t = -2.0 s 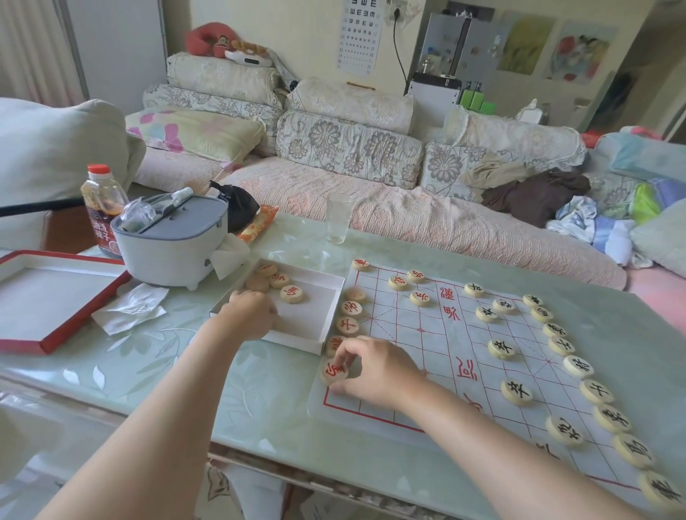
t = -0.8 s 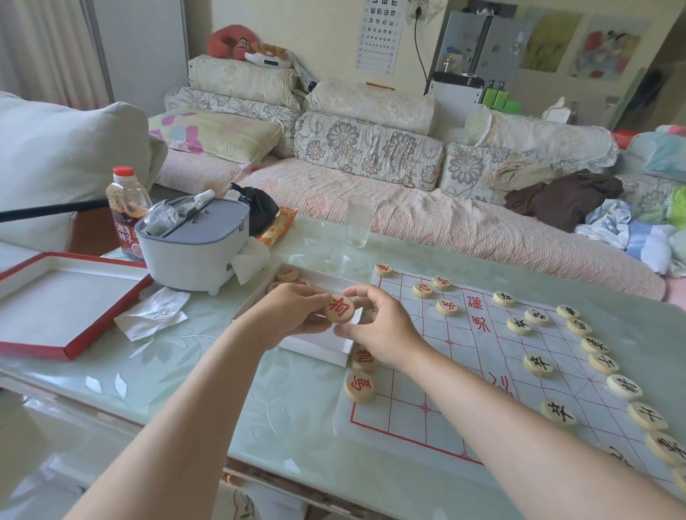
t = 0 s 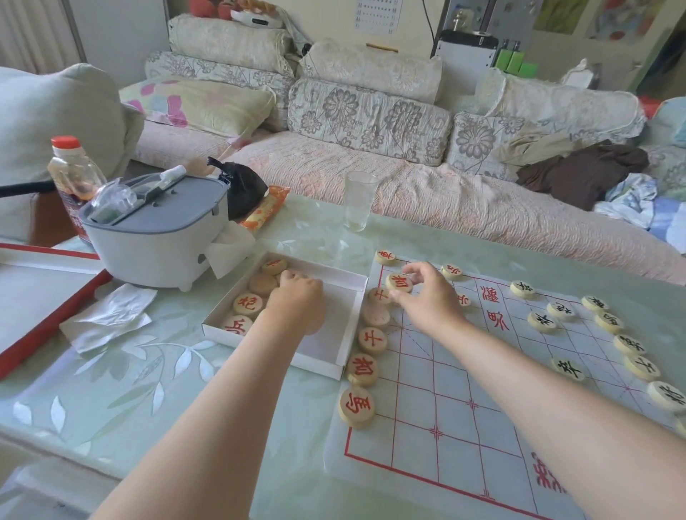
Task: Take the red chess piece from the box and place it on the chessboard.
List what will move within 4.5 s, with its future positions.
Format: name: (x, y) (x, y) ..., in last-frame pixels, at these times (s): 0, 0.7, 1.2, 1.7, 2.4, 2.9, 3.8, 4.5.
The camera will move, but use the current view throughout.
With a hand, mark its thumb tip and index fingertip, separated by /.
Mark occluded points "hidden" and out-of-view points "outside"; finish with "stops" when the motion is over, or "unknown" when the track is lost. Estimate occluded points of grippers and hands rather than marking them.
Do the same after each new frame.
red elephant chess piece: (400, 284) (379, 279) hidden hidden hidden hidden (381, 280) (381, 280)
red horse chess piece: hidden (320, 303) (333, 285) (361, 271) (379, 273) (380, 271) stops
red cannon chess piece: (249, 305) (249, 305) (249, 305) hidden hidden (315, 287) (396, 344) (443, 430)
red soldier chess piece: (237, 327) (237, 327) (237, 327) hidden hidden hidden hidden (380, 341)
left hand: (306, 302)/(312, 292) (318, 299)/(322, 285) (338, 274)/(319, 267) (266, 288)/(263, 277) (274, 296)/(270, 273) (316, 282)/(318, 284) (260, 327)/(253, 306) (377, 305)/(401, 302)
right hand: (391, 291)/(401, 271) (379, 270)/(381, 280) (325, 291)/(324, 272) (347, 278)/(364, 272) (368, 262)/(380, 264) (339, 275)/(324, 261) (390, 361)/(391, 328) (446, 447)/(441, 420)

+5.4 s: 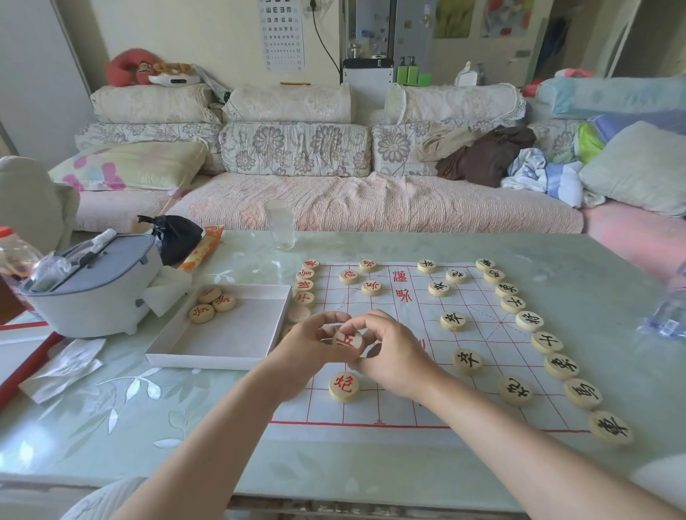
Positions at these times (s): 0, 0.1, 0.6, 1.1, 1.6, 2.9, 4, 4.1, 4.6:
red soldier chess piece: (348, 341) (348, 341) (372, 333) (375, 359) hidden hidden hidden hidden hidden
red chariot chess piece: (209, 294) (209, 294) (209, 294) (209, 294) (209, 294) (213, 300) (268, 410) (272, 412) (275, 414)
red soldier chess piece: (202, 313) (202, 313) (202, 313) (202, 313) (202, 313) (208, 337) (224, 330) (225, 334) (214, 331)
left hand: (361, 358)/(354, 326) (355, 355)/(347, 324) (346, 352)/(348, 316) (356, 392)/(351, 368) (271, 314)/(273, 310) (207, 327)/(204, 320) (229, 335)/(233, 313) (233, 342)/(235, 317) (217, 336)/(217, 310)
right hand: (347, 362)/(341, 336) (347, 363)/(342, 333) (365, 339)/(370, 324) (366, 367)/(370, 352) (327, 331)/(314, 313) (209, 309)/(209, 305) (261, 430)/(239, 398) (269, 433)/(242, 403) (244, 319)/(230, 309)

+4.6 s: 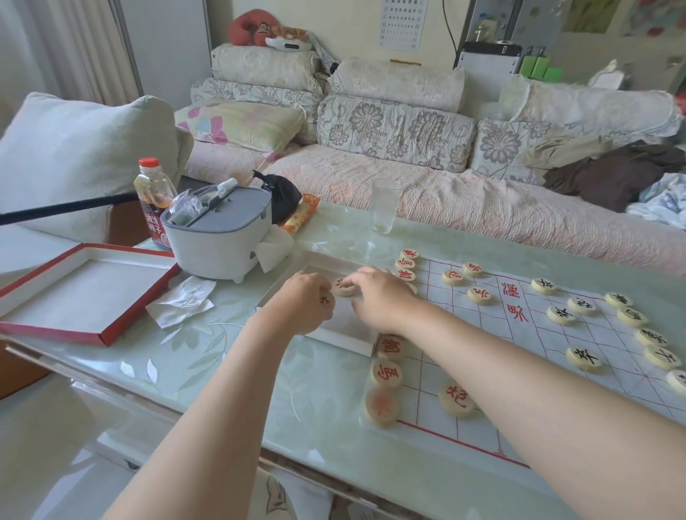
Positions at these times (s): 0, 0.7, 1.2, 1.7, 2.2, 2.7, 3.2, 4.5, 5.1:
red soldier chess piece: (345, 286) (340, 294) (412, 282) (485, 331) stops
red soldier chess piece: (325, 301) (322, 295) (379, 282) (452, 322) (502, 375) (519, 456) (512, 452) stops
left hand: (328, 308)/(329, 281) (326, 302)/(328, 278) (389, 284)/(388, 264) (467, 333)/(464, 309) (519, 394)/(517, 361) (540, 474)/(536, 419) (507, 469)/(505, 417) (481, 385)/(484, 352) (498, 387)/(494, 361)
right hand: (356, 297)/(340, 283) (340, 301)/(330, 285) (410, 287)/(413, 278) (484, 332)/(493, 329) (502, 344)/(499, 354) (517, 370)/(510, 371) (521, 472)/(518, 429) (491, 385)/(496, 362) (497, 393)/(493, 365)

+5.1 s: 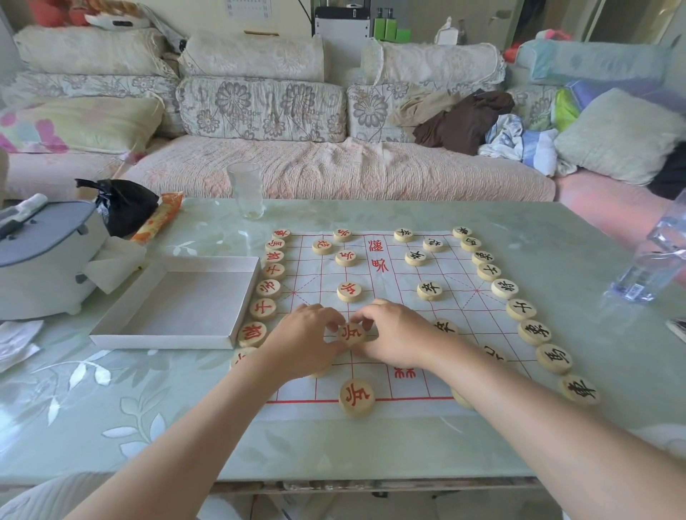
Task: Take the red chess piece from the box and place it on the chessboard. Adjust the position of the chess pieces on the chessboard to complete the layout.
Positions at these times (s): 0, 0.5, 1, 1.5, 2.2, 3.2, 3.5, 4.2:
white shallow cardboard box: (182, 302) (182, 302) (182, 302) (182, 302) (182, 302) (182, 302) (182, 302) (154, 290)
left hand: (350, 339)/(348, 316) (306, 362)/(312, 330) (308, 362)/(318, 329) (314, 368)/(321, 338) (226, 423)/(221, 386) (226, 406)/(235, 374) (192, 338)/(210, 317) (163, 315)/(176, 300)
right hand: (349, 344)/(348, 320) (306, 371)/(309, 334) (322, 361)/(305, 316) (299, 359)/(305, 331) (236, 407)/(234, 371) (220, 416)/(233, 368) (226, 339)/(216, 320) (190, 313)/(183, 304)

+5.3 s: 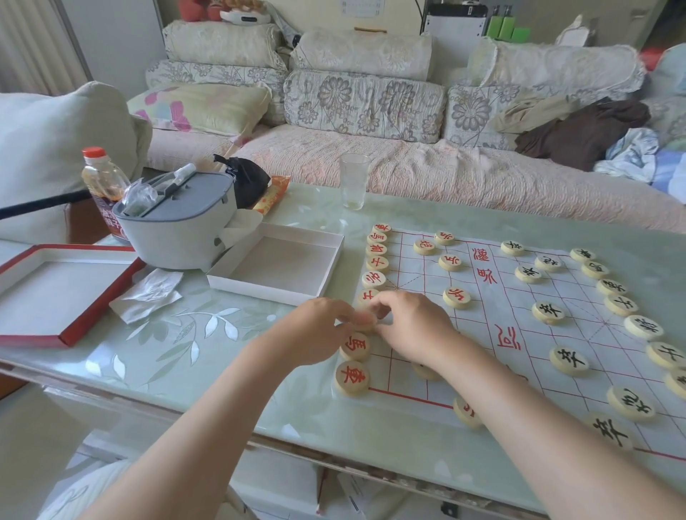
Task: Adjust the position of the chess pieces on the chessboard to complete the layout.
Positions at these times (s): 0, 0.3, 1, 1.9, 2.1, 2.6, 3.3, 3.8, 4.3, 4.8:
left hand: (349, 321)/(358, 313) (349, 312)/(353, 302) (355, 289)/(364, 284) (361, 278)/(372, 258) (357, 270)/(369, 253) (356, 277)/(368, 263) (365, 266)/(374, 247) (365, 246)/(374, 230) (369, 245)/(377, 244) (364, 231)/(373, 224)
right hand: (368, 321)/(365, 308) (379, 310)/(374, 301) (369, 291)/(376, 284) (381, 280)/(375, 268) (384, 278)/(379, 267) (378, 281)/(373, 264) (383, 264)/(376, 250) (393, 253)/(386, 239) (378, 249)/(375, 243) (391, 234)/(383, 227)

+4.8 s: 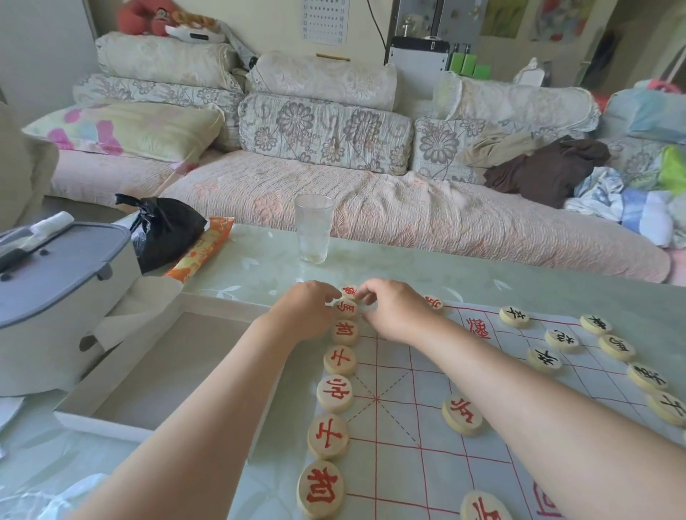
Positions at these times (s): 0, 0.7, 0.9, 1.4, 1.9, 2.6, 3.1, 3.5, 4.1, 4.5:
red chariot chess piece: (350, 292) (353, 292) (355, 280) (352, 269) (359, 290) (350, 292) (350, 292) (350, 292) hidden hidden
left hand: (328, 305)/(340, 291) (324, 285)/(331, 275) (332, 284)/(331, 273) (342, 262)/(342, 262) (319, 284)/(337, 274) (338, 283)/(347, 269) (413, 311)/(416, 295) (419, 323)/(422, 302) (409, 328)/(410, 306) (409, 330)/(409, 306)
right hand: (365, 307)/(353, 297) (367, 295)/(334, 286) (351, 287)/(342, 273) (359, 281)/(345, 255) (353, 298)/(357, 286) (387, 276)/(382, 268) (449, 305)/(426, 281) (427, 303)/(428, 280) (425, 307)/(431, 291) (426, 310)/(431, 291)

